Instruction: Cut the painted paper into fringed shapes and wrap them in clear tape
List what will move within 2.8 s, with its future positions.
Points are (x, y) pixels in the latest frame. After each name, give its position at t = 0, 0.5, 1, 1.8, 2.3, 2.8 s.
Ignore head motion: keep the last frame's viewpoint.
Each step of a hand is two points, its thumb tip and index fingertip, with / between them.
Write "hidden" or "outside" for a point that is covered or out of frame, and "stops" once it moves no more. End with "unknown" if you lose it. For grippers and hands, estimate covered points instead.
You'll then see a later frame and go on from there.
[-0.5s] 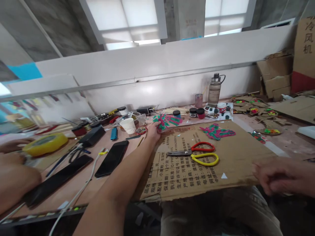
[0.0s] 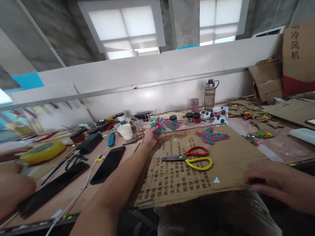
scissors with red and yellow handles: (187, 157) (186, 158) (191, 132) (195, 136) stops
pink and green fringed paper cutout: (161, 125) (163, 124) (158, 118) (166, 118) (168, 119) (168, 120)
left hand: (160, 127)/(156, 126) (159, 124)/(155, 125) (156, 117)/(151, 119) (164, 118)/(159, 119) (167, 119)/(161, 121) (168, 120)/(162, 121)
right hand: (247, 185)/(243, 189) (194, 164)/(187, 159) (188, 141)/(184, 131) (189, 139)/(190, 141) (189, 140)/(190, 142) (188, 141)/(193, 144)

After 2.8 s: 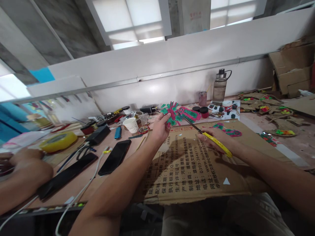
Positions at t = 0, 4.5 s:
pink and green fringed paper cutout: (174, 114) (181, 120)
left hand: (173, 114)/(167, 115) (185, 121)/(180, 121)

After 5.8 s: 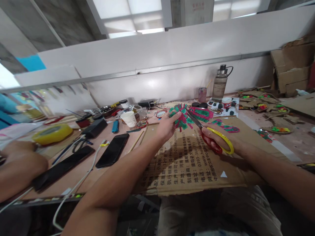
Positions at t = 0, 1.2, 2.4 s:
right hand: (198, 127)/(209, 140) (196, 131)/(203, 137) (199, 128)/(211, 141)

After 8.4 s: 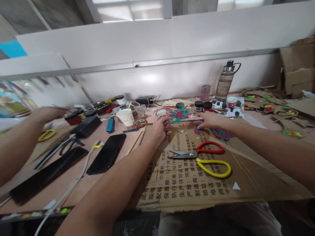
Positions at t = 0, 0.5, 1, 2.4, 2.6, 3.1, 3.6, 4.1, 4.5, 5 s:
pink and green fringed paper cutout: (178, 115) (179, 115) (180, 116) hidden (176, 114) (176, 113) (177, 114) (178, 115) (179, 116) (190, 119)
small pink and green paper wing piece: (198, 127) (197, 127) (194, 131) (188, 123) (191, 119) (211, 117) (217, 119) (217, 121) (216, 124) hidden
right hand: (197, 130)/(194, 118) (196, 130)/(192, 116) (194, 131)/(191, 123) (188, 131)/(188, 120) (191, 126)/(189, 117) (212, 120)/(211, 118) (218, 122)/(222, 122) (218, 124)/(221, 124) (218, 125)/(221, 125) (201, 124)/(201, 121)

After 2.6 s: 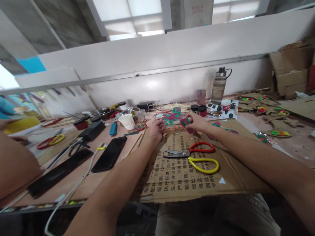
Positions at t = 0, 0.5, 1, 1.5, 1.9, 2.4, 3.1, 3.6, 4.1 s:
scissors with red and yellow handles: (190, 155) (190, 155) (190, 155) (190, 155) (190, 155) (190, 155) (190, 155) (191, 155) (194, 147)
pink and green fringed paper cutout: (171, 117) (171, 116) (173, 117) (174, 118) (174, 119) (183, 122) (182, 112) (167, 111) (164, 109)
small pink and green paper wing piece: (187, 121) (204, 119) (210, 121) (210, 122) (210, 126) hidden hidden hidden hidden
left hand: (163, 122)/(161, 120) (162, 121)/(159, 120) (162, 122)/(160, 120) (164, 122)/(163, 120) (165, 122)/(163, 120) (172, 122)/(170, 119) (185, 113)/(178, 116) (171, 113)/(164, 116) (168, 111)/(161, 114)
right hand: (187, 128)/(184, 120) (204, 122)/(204, 120) (211, 124)/(215, 123) (211, 125)/(214, 125) (211, 127)/(214, 126) (193, 126)/(194, 123) unknown

